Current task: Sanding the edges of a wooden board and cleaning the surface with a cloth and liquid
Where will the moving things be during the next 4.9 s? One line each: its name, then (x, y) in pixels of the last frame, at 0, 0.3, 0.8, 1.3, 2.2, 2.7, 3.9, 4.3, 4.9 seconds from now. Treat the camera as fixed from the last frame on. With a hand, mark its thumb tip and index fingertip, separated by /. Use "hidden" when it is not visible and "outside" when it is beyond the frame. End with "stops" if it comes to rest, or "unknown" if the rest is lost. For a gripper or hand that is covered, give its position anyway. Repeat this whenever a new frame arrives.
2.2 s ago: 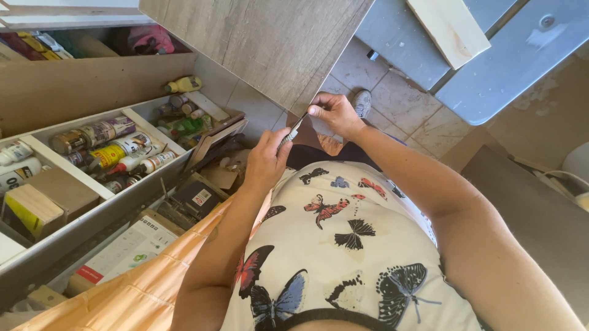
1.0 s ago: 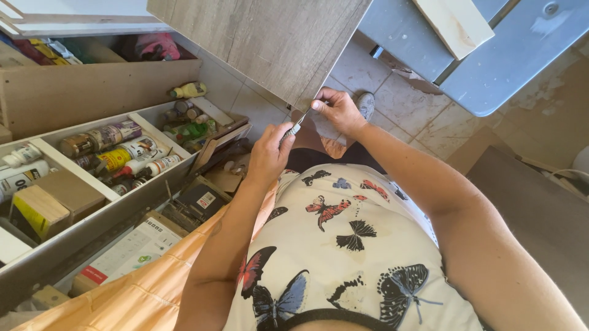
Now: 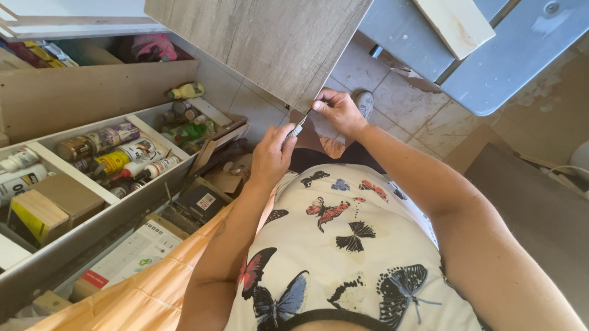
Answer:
utility knife: (295, 131) (296, 129) (278, 148) (240, 139) (167, 26) (347, 6) outside stops
left hand: (293, 138)/(293, 126) (293, 137)/(293, 125) (280, 153)/(276, 142) (252, 143)/(241, 136) (179, 31)/(174, 18) (345, 34)/(339, 7) (201, 32)/outside (175, 5)/outside (158, 4)/(167, 2)
right hand: (311, 104)/(312, 104) (310, 103)/(311, 104) (304, 116)/(307, 110) (304, 118)/(306, 110) outside (491, 3)/outside (285, 92)/(302, 85) (281, 94)/(301, 92) (314, 88)/(326, 89)

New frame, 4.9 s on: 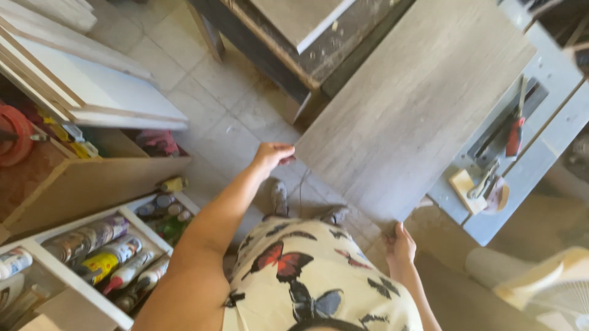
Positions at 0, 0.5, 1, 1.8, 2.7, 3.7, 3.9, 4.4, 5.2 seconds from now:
utility knife: (484, 182) (484, 182) (484, 182) (484, 179) (232, 143) (255, 151) (262, 152) (278, 163) (279, 163)
left hand: (294, 149)/(291, 146) (291, 150)/(289, 149) (288, 154)/(285, 149) (307, 195)/(302, 195) (243, 154)/(242, 152) (260, 156)/(260, 169) (268, 157)/(271, 161) (284, 170)/(284, 171) (287, 168)/(288, 171)
right hand: (399, 222)/(398, 221) (397, 225)/(396, 224) (396, 227)/(394, 227) (479, 186)/(487, 187) (290, 147)/(287, 136) (277, 145)/(283, 146) (280, 142)/(272, 134) (280, 149)/(275, 148) (280, 148)/(272, 148)

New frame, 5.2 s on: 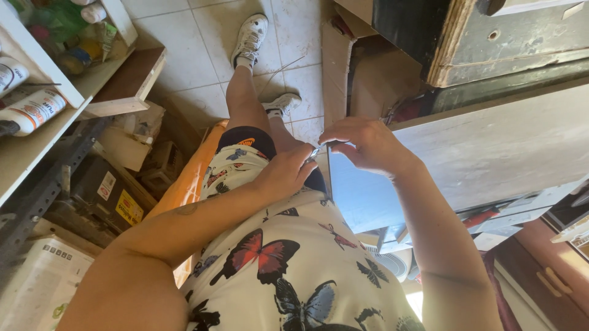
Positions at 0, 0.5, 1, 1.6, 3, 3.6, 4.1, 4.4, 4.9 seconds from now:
utility knife: (312, 154) (314, 153) (295, 135) (319, 127) (417, 237) (422, 259) stops
left hand: (315, 162)/(311, 160) (315, 161)/(311, 159) (314, 148)/(304, 138) (335, 149)/(331, 139) (394, 215)/(380, 222) (372, 222)/(368, 216) (322, 170)/(357, 165) (320, 214)/(346, 201) (314, 131)/(328, 111)
right hand: (331, 147)/(320, 142) (329, 147)/(318, 141) (322, 145)/(329, 142) (359, 138)/(360, 136) (412, 235)/(410, 240) (418, 251)/(427, 259) (347, 237)/(370, 231) (336, 222)/(342, 215) (331, 227)/(340, 222)

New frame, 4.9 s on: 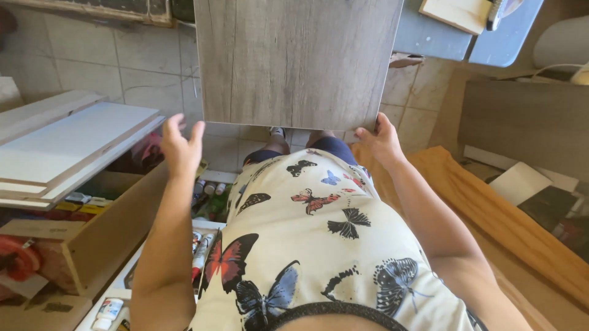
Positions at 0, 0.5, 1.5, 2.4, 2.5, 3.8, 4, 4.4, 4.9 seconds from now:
left hand: (204, 123)/(179, 112) (319, 138)/(339, 128) (420, 118)/(445, 118) (424, 108)/(446, 73) (416, 122)/(428, 79) (419, 144)/(424, 93) (418, 134)/(425, 83) (433, 142)/(434, 93) (411, 101)/(417, 81)
right hand: (359, 131)/(368, 116) (359, 128)/(366, 117) (450, 104)/(459, 38) (438, 55)/(414, 56) (452, 42)/(413, 63) (443, 62)/(418, 86) (429, 73)/(419, 75) (446, 57)/(425, 81) (406, 86)/(413, 77)

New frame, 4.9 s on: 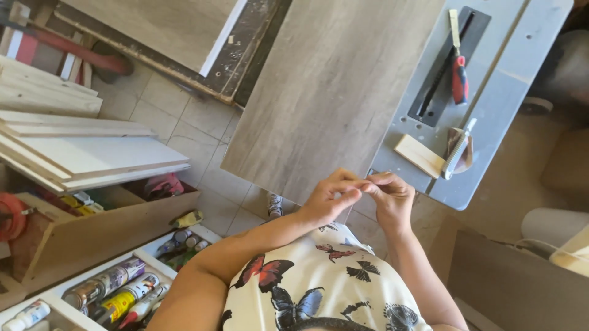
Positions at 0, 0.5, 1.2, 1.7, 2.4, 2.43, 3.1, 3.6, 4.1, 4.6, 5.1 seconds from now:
left hand: (360, 194)/(367, 183) (338, 198)/(344, 195) (208, 191)/(209, 195) (200, 172)/(199, 194) (112, 120)/(133, 126) (109, 118)/(128, 127) (149, 101)/(153, 100) (122, 36)/(126, 52) (120, 55)/(118, 56) (127, 61)/(138, 37) (131, 53)/(128, 50)
right hand: (363, 186)/(369, 183) (346, 192)/(346, 196) (229, 200)/(233, 219) (212, 193)/(224, 183) (110, 120)/(113, 131) (108, 116)/(110, 128) (154, 94)/(151, 102) (183, 57)/(204, 37) (183, 59)/(212, 43) (186, 47)/(214, 40) (149, 65)/(162, 37)

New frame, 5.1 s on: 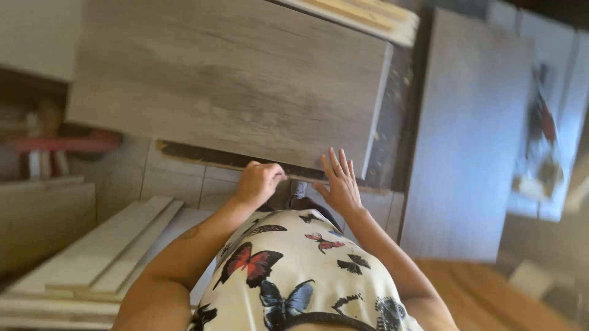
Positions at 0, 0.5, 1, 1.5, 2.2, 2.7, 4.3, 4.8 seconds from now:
left hand: (286, 180)/(283, 179) (269, 196)/(281, 184) outside/(258, 280) outside outside (354, 329)/outside (284, 310)/(281, 313) (286, 317)/(285, 321)
right hand: (312, 188)/(323, 158) (282, 206)/(260, 187) (243, 316)/(215, 306) (248, 317)/(248, 306) (254, 293)/(253, 281) (267, 240)/(266, 238) unknown

